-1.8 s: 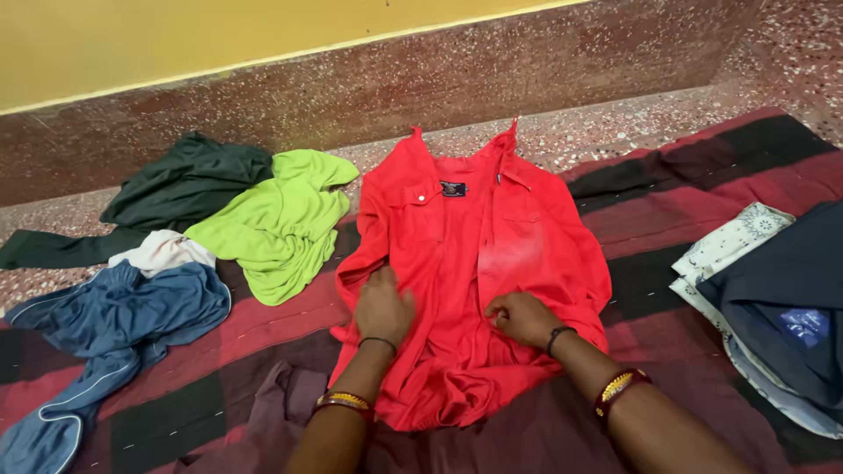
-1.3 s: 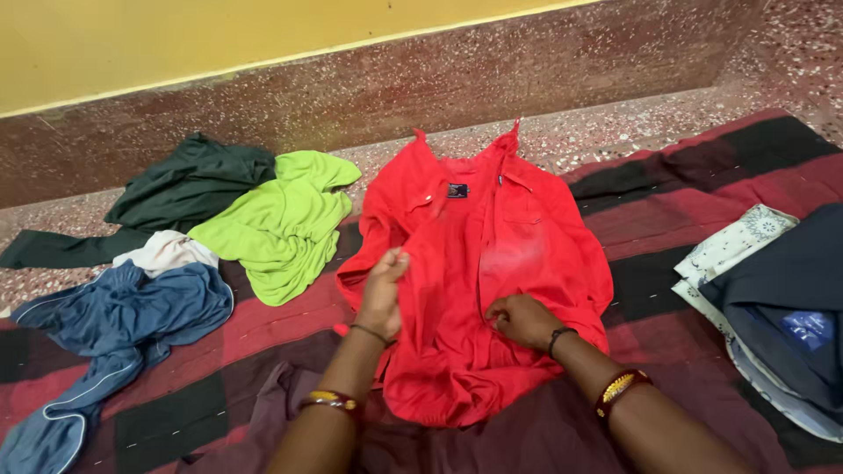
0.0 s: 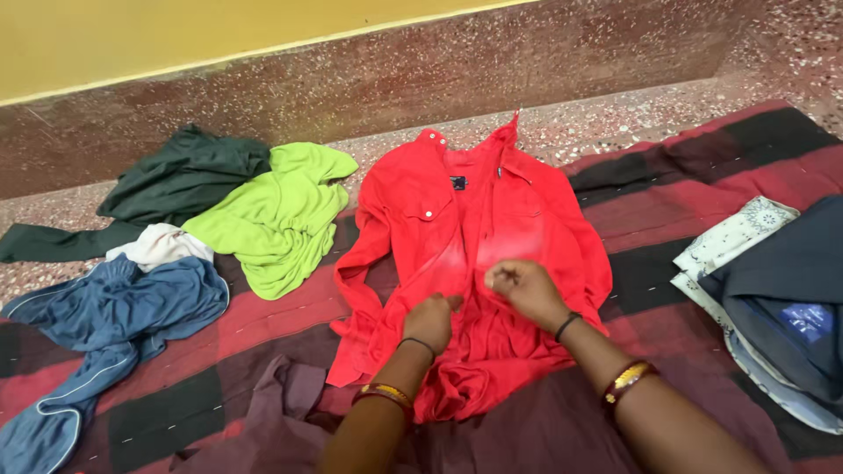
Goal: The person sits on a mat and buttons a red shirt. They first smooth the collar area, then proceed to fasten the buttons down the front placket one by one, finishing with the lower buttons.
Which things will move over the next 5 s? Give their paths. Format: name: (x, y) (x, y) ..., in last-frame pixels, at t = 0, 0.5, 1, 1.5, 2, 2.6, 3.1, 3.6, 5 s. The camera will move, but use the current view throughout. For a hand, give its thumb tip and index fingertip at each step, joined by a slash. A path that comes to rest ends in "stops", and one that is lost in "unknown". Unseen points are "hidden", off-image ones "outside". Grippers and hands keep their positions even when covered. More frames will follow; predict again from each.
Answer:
left hand: (441, 316)/(454, 305) (441, 305)/(444, 302) (431, 235)/(434, 236) (470, 277)/(474, 281) (420, 297)/(419, 283) (438, 258)/(434, 253) (446, 291)/(433, 273) (450, 278)/(441, 263) (437, 299)/(441, 286)
right hand: (493, 285)/(489, 286) (492, 286)/(486, 286) (491, 286)/(486, 281) (501, 275)/(500, 276) (494, 266)/(496, 272) (511, 248)/(512, 244) (502, 258)/(502, 260) (511, 255)/(507, 255) (508, 290)/(518, 283)

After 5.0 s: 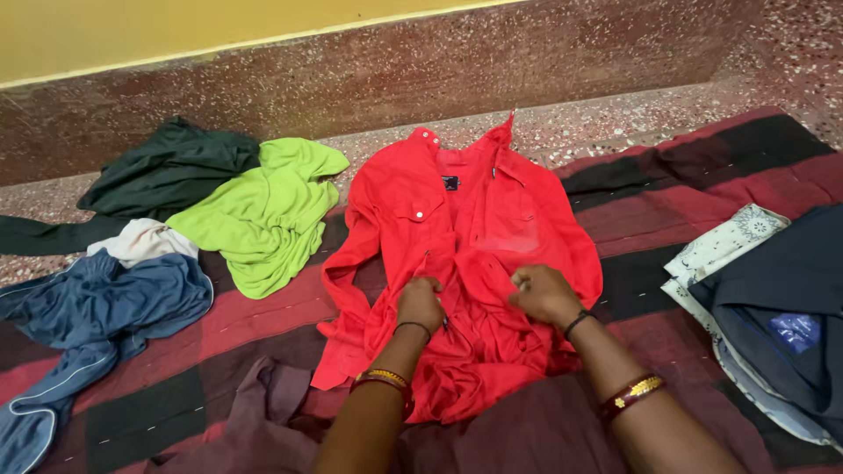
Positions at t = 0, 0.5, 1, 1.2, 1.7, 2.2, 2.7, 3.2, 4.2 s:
left hand: (434, 301)/(438, 289) (430, 304)/(434, 298) (435, 261)/(438, 264) (447, 234)/(450, 234) (470, 249)/(476, 250) (477, 256)/(480, 254) (478, 258)/(481, 256) (482, 257)/(485, 249) (489, 254)/(484, 246)
right hand: (506, 294)/(516, 287) (509, 265)/(508, 265) (501, 277)/(509, 279) (515, 252)/(519, 252) (511, 261)/(509, 259) (515, 250)/(516, 245) (503, 258)/(509, 253) (497, 265)/(498, 256) (497, 263)/(500, 257)

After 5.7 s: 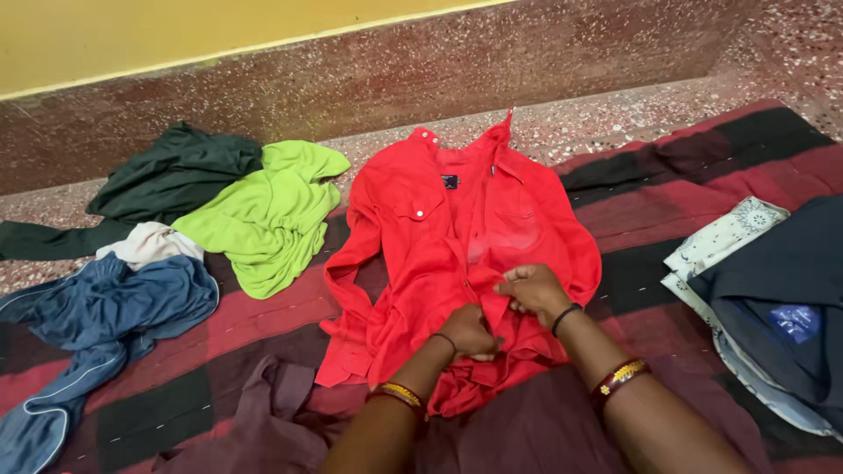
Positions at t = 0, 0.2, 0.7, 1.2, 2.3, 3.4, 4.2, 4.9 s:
left hand: (500, 345)/(490, 342) (469, 324)/(477, 318) (465, 276)/(459, 273) (459, 264)/(457, 259) (480, 269)/(475, 259) (481, 263)/(477, 254) (473, 263)/(466, 250) (482, 265)/(475, 242)
right hand: (493, 282)/(499, 285) (498, 283)/(499, 275) (498, 281)/(500, 276) (500, 268)/(501, 261) (486, 268)/(493, 256) (484, 269)/(486, 250) (486, 268)/(489, 246) (502, 264)/(503, 253)

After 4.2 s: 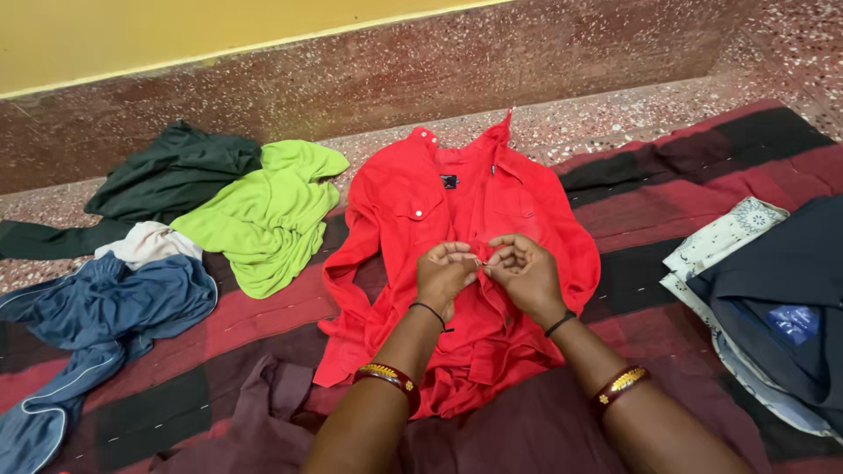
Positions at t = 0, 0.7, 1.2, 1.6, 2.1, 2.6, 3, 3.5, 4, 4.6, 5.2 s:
left hand: (475, 262)/(468, 248) (483, 263)/(476, 240) (481, 269)/(477, 243) (479, 273)/(479, 244) (487, 280)/(490, 252) (479, 308)/(480, 291) (471, 356)/(471, 346) (461, 316)/(466, 314) (450, 291)/(452, 289) (454, 284)/(458, 274) (464, 276)/(467, 266)
right hand: (487, 267)/(491, 245) (504, 262)/(505, 251) (500, 264)/(498, 258) (493, 266)/(486, 264) (494, 271)/(492, 269) (505, 261)/(497, 263) (492, 281)/(492, 286) (483, 293)/(489, 295) (483, 292)/(487, 287) (481, 283)/(488, 287) (483, 266)/(493, 273)

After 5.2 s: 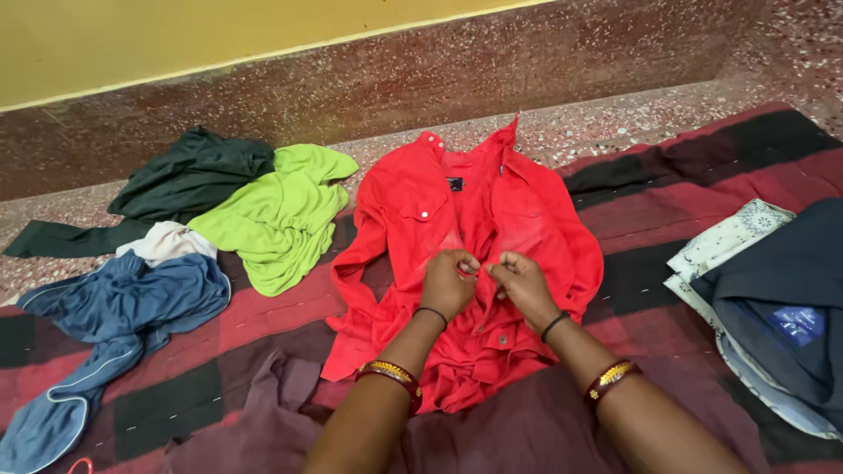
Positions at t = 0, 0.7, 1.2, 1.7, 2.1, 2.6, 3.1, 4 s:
left hand: (470, 276)/(474, 266) (471, 269)/(476, 258) (470, 285)/(473, 266) outside/(447, 401) outside/(444, 452) outside/(446, 381) (437, 292)/(436, 281) (470, 277)/(468, 279)
right hand: (490, 266)/(499, 274) (481, 274)/(487, 268) (474, 280)/(493, 283) (469, 285)/(488, 285) (469, 287)/(491, 288) (469, 288)/(492, 291) (472, 288)/(483, 291) (480, 279)/(486, 276)

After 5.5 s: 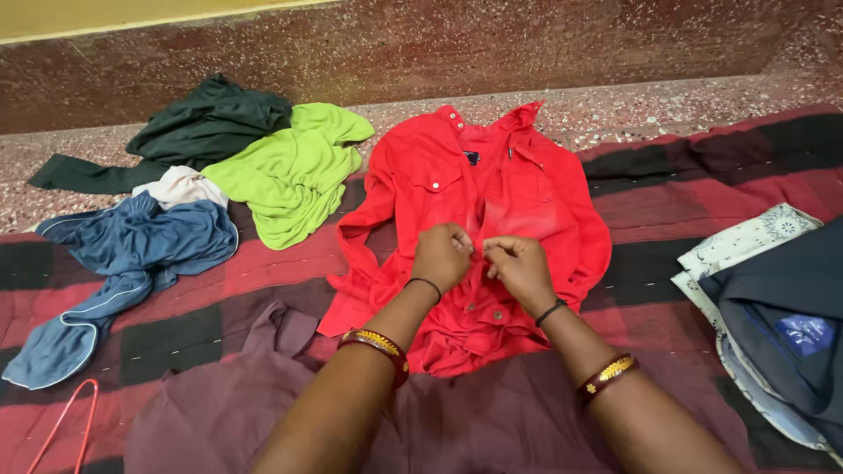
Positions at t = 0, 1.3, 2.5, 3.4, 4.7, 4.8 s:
left hand: (466, 246)/(466, 248) (476, 245)/(471, 238) (472, 245)/(467, 235) (474, 242)/(468, 232) (490, 303)/(483, 293) (494, 326)/(491, 318)

